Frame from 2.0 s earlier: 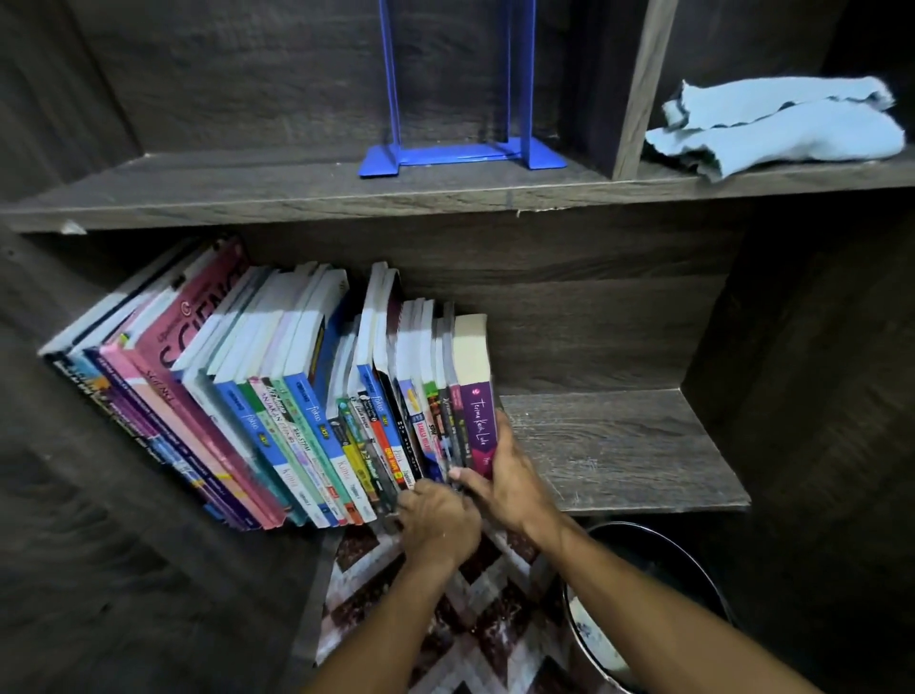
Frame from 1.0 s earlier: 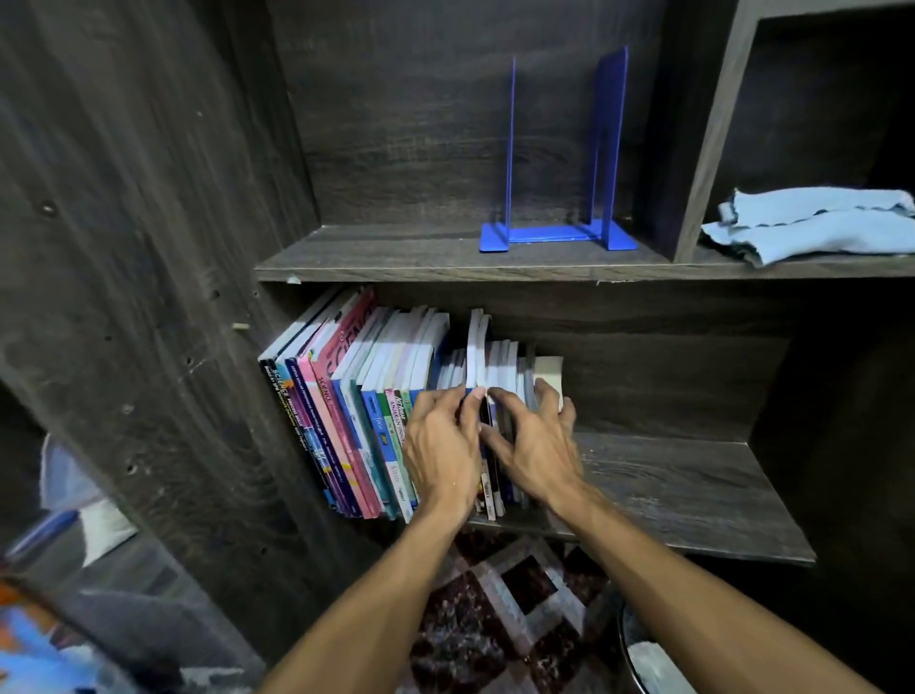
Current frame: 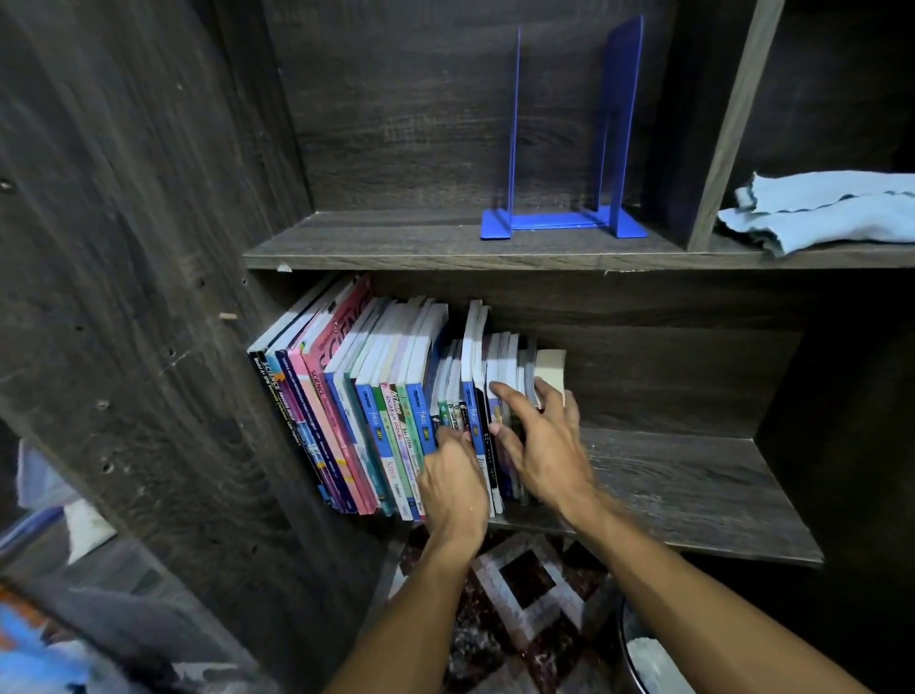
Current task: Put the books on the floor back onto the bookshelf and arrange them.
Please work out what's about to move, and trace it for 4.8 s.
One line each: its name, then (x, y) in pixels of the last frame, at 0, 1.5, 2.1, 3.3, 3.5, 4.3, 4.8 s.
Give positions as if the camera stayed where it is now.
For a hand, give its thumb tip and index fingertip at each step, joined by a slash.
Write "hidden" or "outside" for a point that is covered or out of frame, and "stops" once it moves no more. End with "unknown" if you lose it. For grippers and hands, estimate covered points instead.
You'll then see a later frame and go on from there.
blue and white textbook: (469, 386) (473, 379) (469, 393) (361, 496) (355, 495) (382, 437) (426, 427)
left hand: (461, 440)/(466, 443) (473, 398)/(468, 388) (494, 394)/(443, 382) (321, 510)/(331, 405) (322, 522)/(320, 415) (379, 507)/(333, 414) (431, 506)/(390, 417)
right hand: (495, 420)/(496, 379) (488, 401)/(489, 365) (495, 421)/(483, 362) (447, 429)/(431, 361) (448, 430)/(432, 372) (456, 407)/(455, 379) (458, 402)/(469, 388)

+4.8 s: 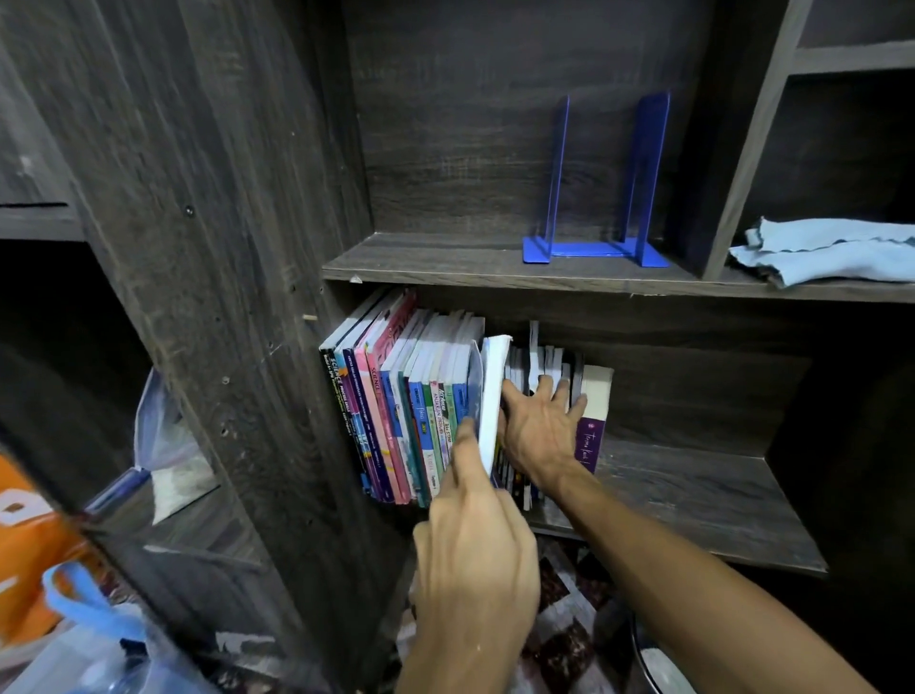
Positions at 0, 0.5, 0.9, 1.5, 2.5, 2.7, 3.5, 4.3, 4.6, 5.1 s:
blue and white textbook: (489, 408) (486, 387) (478, 373) (465, 377) stops
black-covered book: (535, 393) (535, 393) (535, 393) (517, 388) (477, 440) (477, 449) (507, 415) (480, 399) (480, 393) (454, 379)
left hand: (489, 471)/(458, 400) (486, 410)/(471, 372) (504, 436)/(485, 382) (483, 457)/(480, 438) (476, 504)/(454, 520) (472, 512)/(446, 527) (517, 492)/(486, 420) (492, 454)/(479, 452) (476, 465)/(482, 468) (380, 392)/(380, 364)
right hand: (495, 403)/(504, 392) (491, 402)/(495, 386) (525, 428)/(502, 371) (515, 437)/(505, 389) (501, 425)/(488, 377) (498, 425)/(481, 381) (498, 417)/(508, 388) (507, 423)/(503, 380) (501, 421)/(508, 373) (395, 391)/(389, 361)

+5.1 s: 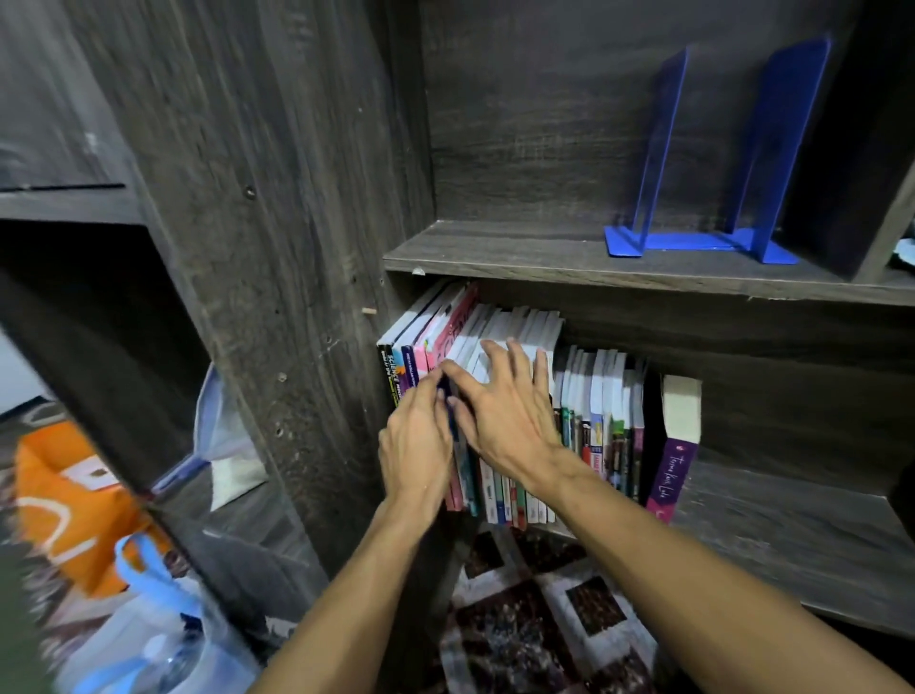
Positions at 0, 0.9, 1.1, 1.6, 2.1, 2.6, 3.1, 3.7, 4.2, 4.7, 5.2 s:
blue textbook with yellow lettering: (450, 369) (455, 380) (448, 391) (445, 423) (438, 499) (391, 563) (391, 561) (334, 566) (363, 580) (419, 583) (460, 555)
left hand: (439, 394)/(440, 364) (459, 399)/(443, 398) (451, 440)/(442, 451) (463, 447)/(436, 426) (438, 448)/(429, 387) (369, 462)/(361, 386) (377, 475)/(372, 393) (337, 482)/(336, 404) (374, 503)/(370, 415) (422, 508)/(419, 412) (448, 471)/(433, 382)
right hand: (455, 394)/(449, 361) (467, 393)/(465, 361) (465, 393)/(470, 356) (473, 405)/(466, 346) (529, 433)/(483, 360) (503, 425)/(480, 357) (481, 455)/(469, 472) (436, 449)/(454, 463) (456, 429)/(471, 442) (486, 402)/(496, 371) (515, 401)/(525, 373)

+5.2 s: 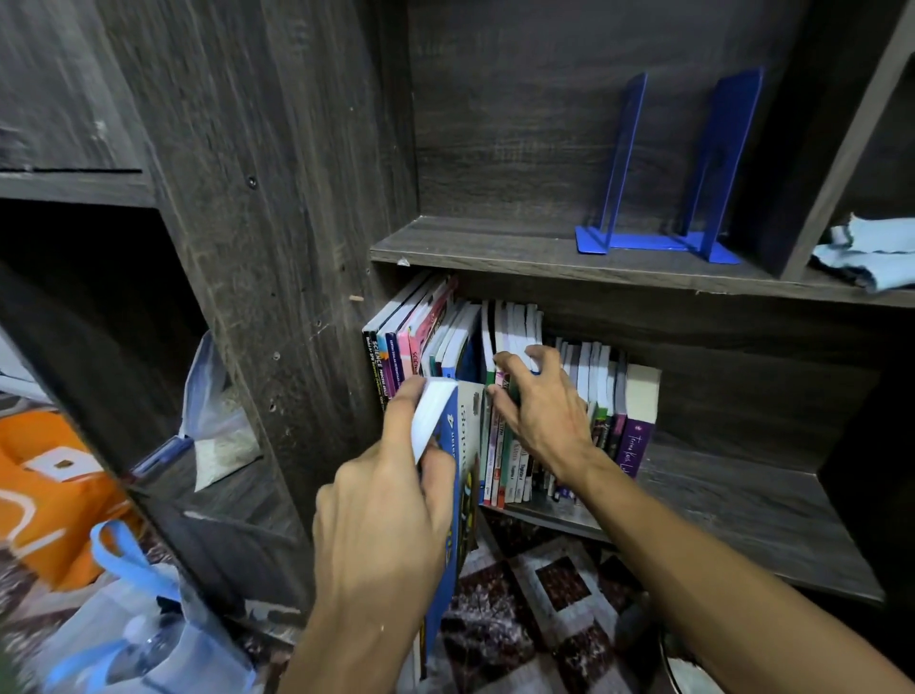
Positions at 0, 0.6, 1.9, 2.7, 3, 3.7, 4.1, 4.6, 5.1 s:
blue textbook with yellow lettering: (448, 494) (476, 403) (459, 382) (478, 372) stops
left hand: (436, 433)/(422, 356) (479, 367)/(457, 349) (474, 446)/(470, 449) (471, 471)/(473, 475) (482, 467)/(477, 470) (528, 456)/(524, 464) (532, 427)/(529, 437) (507, 438)/(488, 448) (502, 414)/(473, 412)
right hand: (492, 384)/(502, 359) (498, 391)/(506, 362) (491, 399)/(487, 356) (509, 442)/(519, 424) (525, 435)/(522, 429) (553, 453)/(546, 436) (602, 436)/(608, 405) (531, 434)/(537, 421) (509, 402)/(515, 400)

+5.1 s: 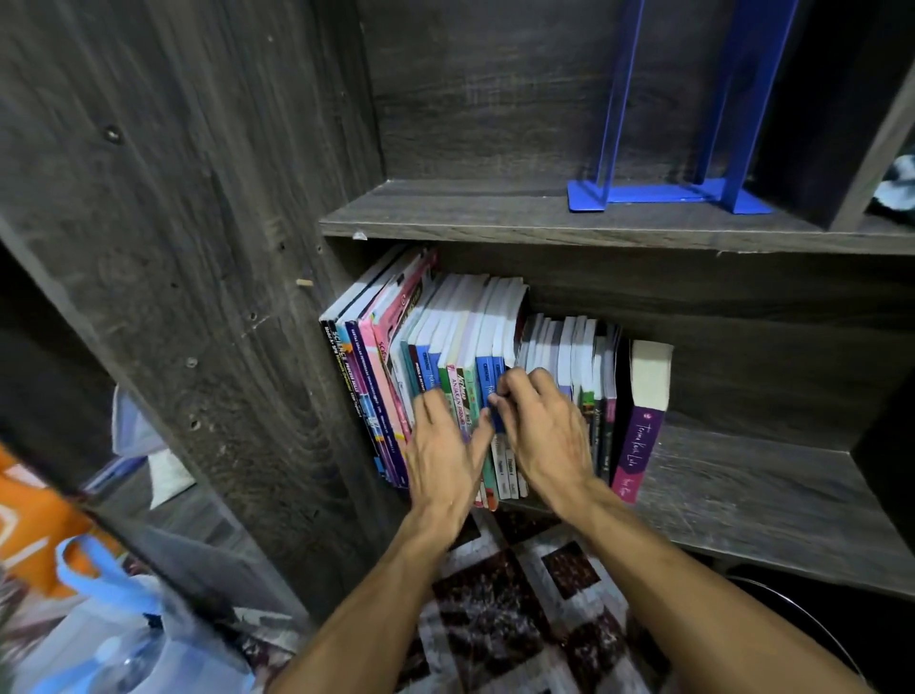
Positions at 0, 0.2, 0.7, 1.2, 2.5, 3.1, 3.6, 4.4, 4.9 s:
bunch of thin green and pink books: (457, 386) (457, 405) (455, 416) (461, 421) (301, 556) (351, 521) (421, 405) (426, 399) (417, 400)
left hand: (488, 409)/(454, 408) (486, 420)/(437, 411) (490, 366)/(432, 349) (486, 387)/(429, 360) (311, 504)/(263, 476) (354, 486)/(312, 453) (434, 386)/(392, 363) (431, 354)/(419, 346) (432, 307)/(426, 324)
right hand: (495, 394)/(503, 391) (497, 395)/(502, 390) (510, 409)/(500, 390) (504, 412)/(501, 395) (444, 372)/(404, 326) (456, 360)/(464, 345) (471, 369)/(469, 358) (449, 376)/(448, 345) (400, 414)/(443, 336)

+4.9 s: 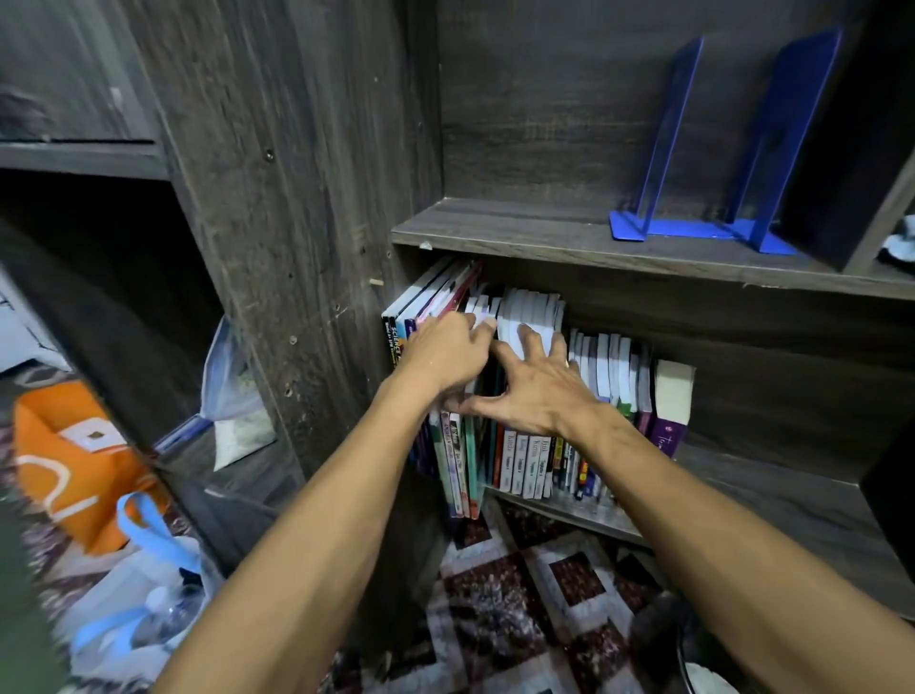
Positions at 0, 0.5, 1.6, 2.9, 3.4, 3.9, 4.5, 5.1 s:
bunch of thin green and pink books: (462, 393) (463, 379) (463, 374) (477, 373) (462, 375) stops
left hand: (485, 313)/(474, 328) (492, 435)/(427, 408) (455, 384)/(438, 355) (484, 351)/(465, 317) (447, 413)/(426, 393) (465, 452)/(419, 444) (488, 471)/(452, 448) (539, 465)/(545, 449)
right hand: (451, 403)/(487, 340) (462, 364)/(481, 331) (506, 394)/(542, 338) (525, 391)/(553, 347) (511, 387)/(539, 340) (501, 446)/(538, 396) (537, 455)/(543, 432) (631, 444)/(668, 398)

